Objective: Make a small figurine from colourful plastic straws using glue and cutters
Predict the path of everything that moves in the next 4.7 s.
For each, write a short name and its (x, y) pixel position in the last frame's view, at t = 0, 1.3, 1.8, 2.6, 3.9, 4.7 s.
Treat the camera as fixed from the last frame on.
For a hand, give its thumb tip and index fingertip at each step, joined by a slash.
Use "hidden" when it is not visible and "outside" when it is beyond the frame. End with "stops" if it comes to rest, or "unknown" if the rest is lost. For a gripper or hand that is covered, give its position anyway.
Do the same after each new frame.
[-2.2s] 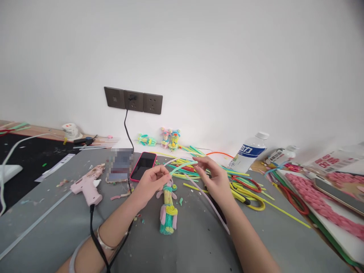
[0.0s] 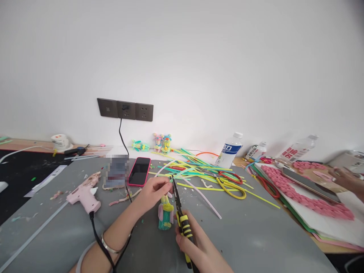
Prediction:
black and yellow cutters: (181, 215) (180, 218) (181, 219) (182, 218) (182, 223) (205, 180)
long mint green craft stem: (181, 172) (180, 174) (180, 173) (181, 175) (182, 178) (177, 179)
right hand: (176, 234)/(172, 224) (173, 233)/(172, 228) (174, 235)/(174, 231) (172, 235)/(173, 227) (170, 238)/(173, 233) (204, 186)/(208, 176)

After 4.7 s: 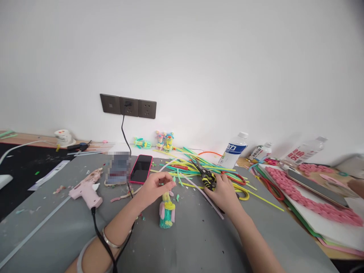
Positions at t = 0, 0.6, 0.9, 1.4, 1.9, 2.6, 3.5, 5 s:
left hand: (177, 182)/(170, 188) (173, 178)/(169, 185) (172, 177)/(172, 183) (170, 176)/(169, 185) (169, 178)/(168, 184) (169, 174)/(168, 180) (175, 177)/(171, 185) (177, 182)/(170, 191)
right hand: (206, 185)/(211, 175) (169, 173)/(170, 176) (172, 173)/(172, 177) (171, 175)/(172, 179) (173, 173)/(173, 179) (172, 173)/(173, 178) (173, 180)/(175, 180) (174, 182)/(176, 187)

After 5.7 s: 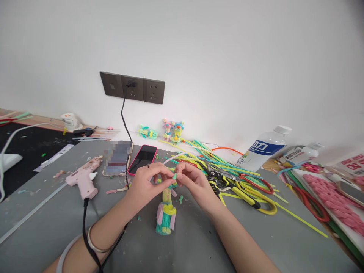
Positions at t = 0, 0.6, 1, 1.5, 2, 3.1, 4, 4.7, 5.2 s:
right hand: (177, 173)/(178, 177) (176, 173)/(178, 178) (176, 175)/(177, 175) (178, 175)/(177, 178) (177, 175)/(177, 178) (174, 176)/(174, 178) (175, 176)/(177, 180) (177, 184)/(176, 182) (176, 179)/(178, 184)

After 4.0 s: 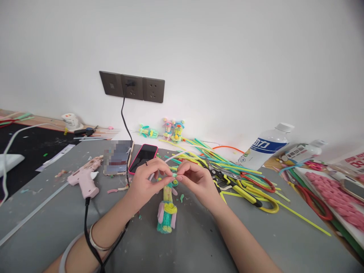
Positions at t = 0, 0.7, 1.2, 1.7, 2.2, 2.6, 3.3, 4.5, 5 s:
short mint green stem piece: (174, 175) (175, 181) (176, 181) (175, 175) (177, 180) (180, 184) (180, 193) (173, 179) (173, 179)
left hand: (174, 177)/(171, 179) (175, 178)/(171, 183) (174, 179)/(172, 184) (171, 173)/(169, 178) (175, 178)/(171, 182) (176, 180)/(172, 185) (178, 191)/(175, 193) (172, 175)/(170, 180) (172, 175)/(170, 180)
right hand: (176, 175)/(178, 179) (178, 183)/(177, 181) (176, 178)/(179, 182) (179, 167)/(179, 178) (180, 177)/(180, 180) (182, 180)/(182, 185) (180, 192)/(183, 197) (176, 179)/(173, 180) (177, 180)/(174, 181)

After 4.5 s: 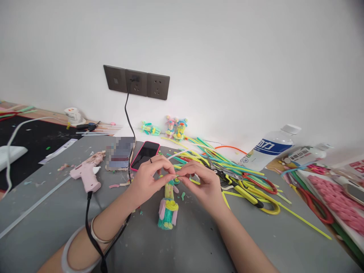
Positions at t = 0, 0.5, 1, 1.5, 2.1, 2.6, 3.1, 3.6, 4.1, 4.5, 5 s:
short mint green stem piece: (176, 176) (176, 176) (177, 174) (173, 170) (176, 170) (174, 168) (175, 168) (175, 168) stops
red lighter: hidden hidden hidden hidden (193, 160) (212, 156) (203, 168) (202, 168) (186, 162) (189, 157) (192, 159)
right hand: (179, 176)/(176, 177) (180, 177)/(177, 179) (181, 175)/(180, 177) (200, 159)/(195, 156) (197, 163)/(192, 160) (202, 159)/(207, 159) (201, 155)/(202, 177) (199, 157)/(202, 178) (190, 160)/(192, 164) (193, 161)/(191, 161) (181, 167)/(182, 172)

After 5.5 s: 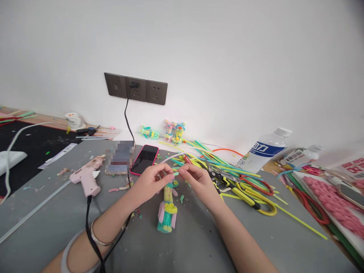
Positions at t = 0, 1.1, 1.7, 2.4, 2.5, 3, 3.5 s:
teal, yellow and pink figurine: (168, 209) (168, 209) (168, 209) (168, 209) (168, 209) (167, 178) (172, 170)
left hand: (176, 174)/(172, 180) (172, 189)/(165, 195) (169, 194)/(161, 201) (166, 189)/(154, 199) (168, 188)/(154, 200) (168, 174)/(171, 172) (172, 174)/(176, 161)
right hand: (179, 169)/(178, 178) (179, 175)/(178, 182) (177, 176)/(177, 188) (178, 175)/(179, 194) (175, 177)/(181, 199) (180, 170)/(174, 179) (177, 175)/(174, 162)

